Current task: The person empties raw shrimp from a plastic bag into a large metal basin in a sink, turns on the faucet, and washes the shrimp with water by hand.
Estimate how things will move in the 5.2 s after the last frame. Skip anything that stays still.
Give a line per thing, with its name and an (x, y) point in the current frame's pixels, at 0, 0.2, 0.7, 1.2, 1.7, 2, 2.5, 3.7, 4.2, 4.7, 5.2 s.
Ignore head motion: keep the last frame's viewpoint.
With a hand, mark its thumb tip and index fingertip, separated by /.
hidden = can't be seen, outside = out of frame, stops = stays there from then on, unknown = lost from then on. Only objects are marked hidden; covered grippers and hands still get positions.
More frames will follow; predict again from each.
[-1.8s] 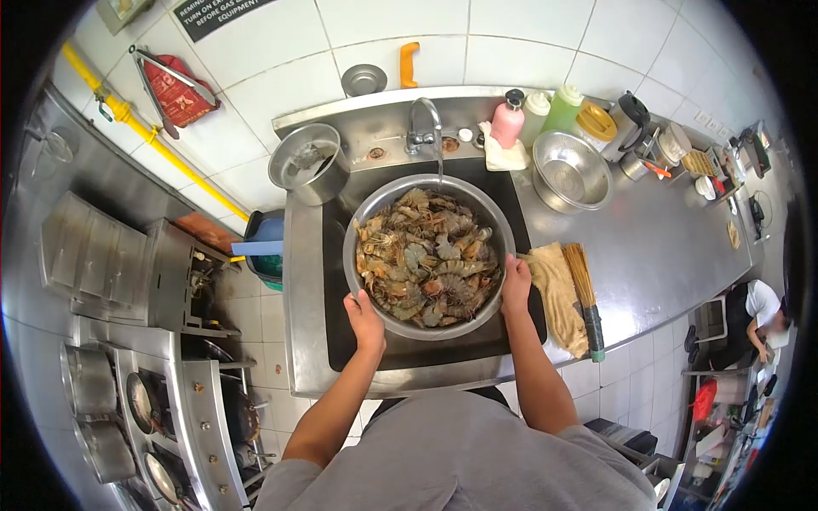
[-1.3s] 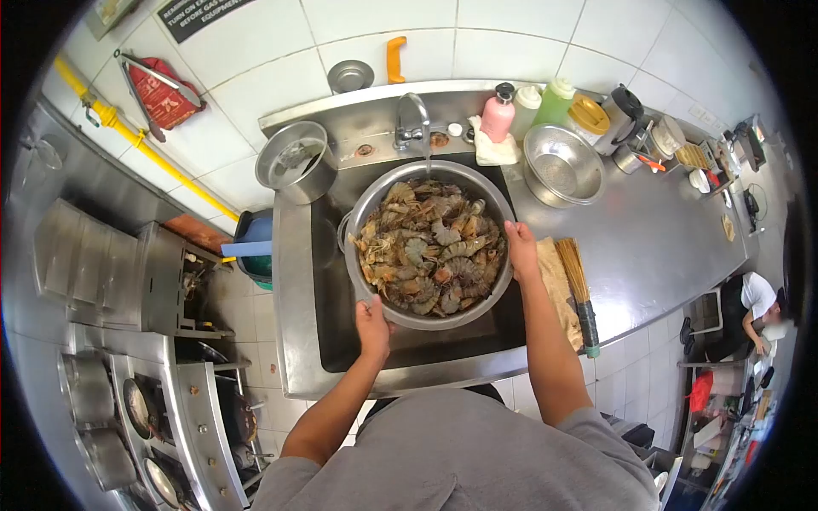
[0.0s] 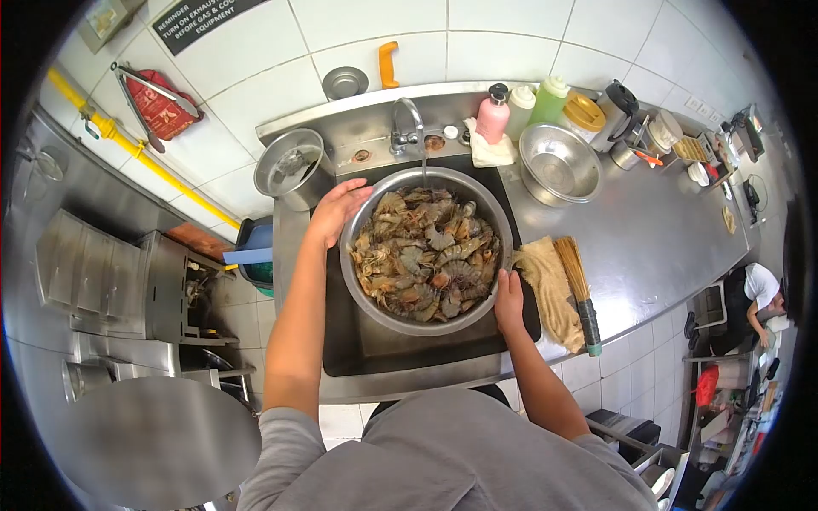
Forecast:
left hand: (355, 190)/(360, 181) (348, 186)/(352, 175) (347, 231)/(353, 234) (347, 276)/(354, 283) (346, 228)/(351, 234) (344, 235)/(349, 243) (342, 246)/(344, 251) (342, 249)/(350, 252) (350, 293)/(362, 293) (345, 236)/(346, 232) (345, 247)/(343, 234)
right hand: (502, 271)/(499, 276) (503, 271)/(500, 275) (505, 262)/(502, 273) (499, 219)/(506, 230) (495, 212)/(499, 218) (491, 208)/(495, 214) (485, 204)/(491, 210) (502, 268)/(501, 261) (496, 224)/(496, 222) (505, 224)/(506, 213) (498, 213)/(495, 201)

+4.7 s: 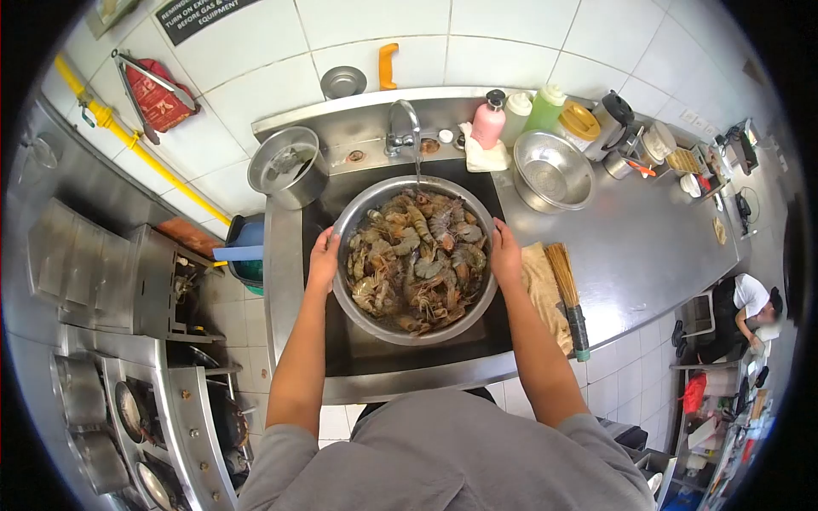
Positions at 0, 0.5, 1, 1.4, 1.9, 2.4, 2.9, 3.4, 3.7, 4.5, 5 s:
small piece of raw shrimp: hidden hidden hidden hidden (464, 233) (479, 238) (482, 236) (461, 241) hidden hidden hidden
left hand: (337, 236)/(337, 232) (336, 246)/(335, 234) (329, 257)/(327, 245) stops
right hand: (497, 229)/(499, 218) (490, 217)/(488, 205) (481, 220)/(479, 210) (483, 225)/(484, 215) (465, 236)/(468, 224) (474, 241)/(475, 230) (486, 228)/(482, 221) (463, 244)/(459, 231) (449, 253)/(448, 235) (458, 240)/(458, 228) (484, 237)/(492, 228)

